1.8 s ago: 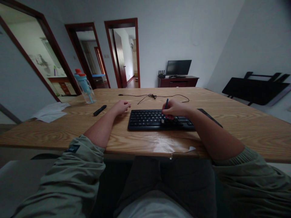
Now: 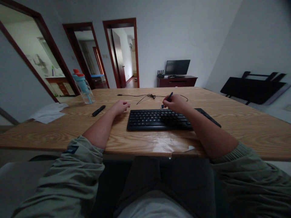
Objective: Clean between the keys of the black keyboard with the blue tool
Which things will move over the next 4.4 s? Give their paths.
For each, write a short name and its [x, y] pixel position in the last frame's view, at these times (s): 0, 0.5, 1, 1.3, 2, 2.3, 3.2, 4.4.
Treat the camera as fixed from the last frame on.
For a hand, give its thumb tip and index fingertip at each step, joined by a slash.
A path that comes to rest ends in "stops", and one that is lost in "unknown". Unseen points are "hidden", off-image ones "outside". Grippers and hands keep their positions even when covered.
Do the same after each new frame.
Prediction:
small blue cleaning brush: [168, 99] [168, 110] [165, 107] [166, 104] [171, 101] [172, 109] [169, 104] [177, 105]
right hand: [165, 103]/[165, 106] [166, 113]/[167, 116] [163, 110]/[164, 113] [165, 108]/[166, 111] [169, 104]/[169, 107] [170, 111]/[172, 115] [168, 107]/[169, 110] [175, 107]/[176, 111]

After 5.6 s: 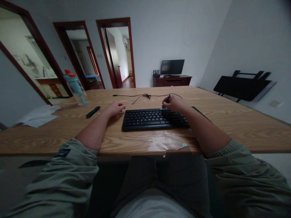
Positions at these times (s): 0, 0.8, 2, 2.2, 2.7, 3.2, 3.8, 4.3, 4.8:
small blue cleaning brush: [166, 101] [174, 108] [170, 102] [169, 102] [176, 106] [175, 106] [174, 103] [174, 100] [182, 104]
right hand: [165, 104]/[164, 106] [172, 111]/[174, 114] [168, 106]/[168, 108] [168, 104]/[167, 106] [172, 109]/[176, 112] [172, 109]/[175, 113] [171, 106]/[173, 110] [173, 102]/[172, 104] [177, 105]/[178, 109]

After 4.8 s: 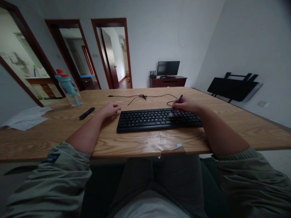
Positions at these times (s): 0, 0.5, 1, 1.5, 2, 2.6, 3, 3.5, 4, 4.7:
small blue cleaning brush: [177, 105] [175, 101] [179, 99] [179, 107] [183, 110] [183, 104] [184, 114] [193, 104] [191, 106] [196, 106]
right hand: [172, 106]/[173, 110] [171, 105]/[170, 107] [174, 102]/[174, 105] [177, 109]/[178, 114] [179, 111]/[182, 115] [178, 106]/[179, 110] [181, 115]/[185, 118] [190, 108]/[189, 108] [188, 109]/[187, 110] [193, 109]/[195, 112]

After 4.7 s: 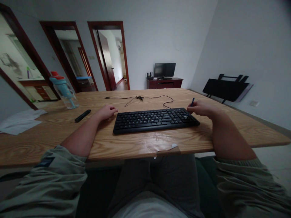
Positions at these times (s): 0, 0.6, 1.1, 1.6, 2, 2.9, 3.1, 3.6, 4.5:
small blue cleaning brush: [191, 107] [185, 109] [192, 109] [194, 111] [192, 102] [190, 109] [190, 112] [189, 106] [184, 104]
right hand: [187, 110]/[189, 113] [182, 112]/[181, 114] [187, 111]/[191, 114] [191, 112]/[193, 116] [187, 106]/[187, 109] [188, 110]/[189, 115] [189, 113]/[191, 117] [186, 107]/[186, 112] [179, 107]/[178, 110]

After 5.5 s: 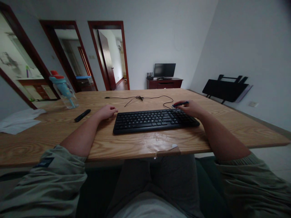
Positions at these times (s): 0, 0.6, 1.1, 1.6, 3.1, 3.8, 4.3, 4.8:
small blue cleaning brush: [181, 104] [133, 99] [122, 104] [125, 104] [129, 103] [130, 105] [131, 103] [139, 102]
left hand: [119, 111]/[116, 114] [120, 107]/[120, 106] [118, 110]/[120, 110] unknown
right hand: [177, 106]/[174, 106] [131, 102]/[129, 104] [116, 108]/[121, 112] [123, 107]/[124, 110] [128, 107]/[128, 109] [129, 108]/[132, 110] [130, 107]/[132, 109] [137, 106]/[139, 109]

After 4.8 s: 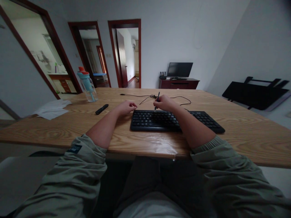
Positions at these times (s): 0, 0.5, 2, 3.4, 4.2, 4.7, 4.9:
small blue cleaning brush: [157, 101] [158, 102] [161, 103] [167, 103] [173, 102] [175, 101] [176, 101]
right hand: [155, 104]/[157, 107] [155, 106]/[157, 109] [159, 107]/[159, 109] [165, 105]/[164, 108] [170, 106]/[170, 109] [172, 104]/[172, 107] [173, 104]/[174, 108]

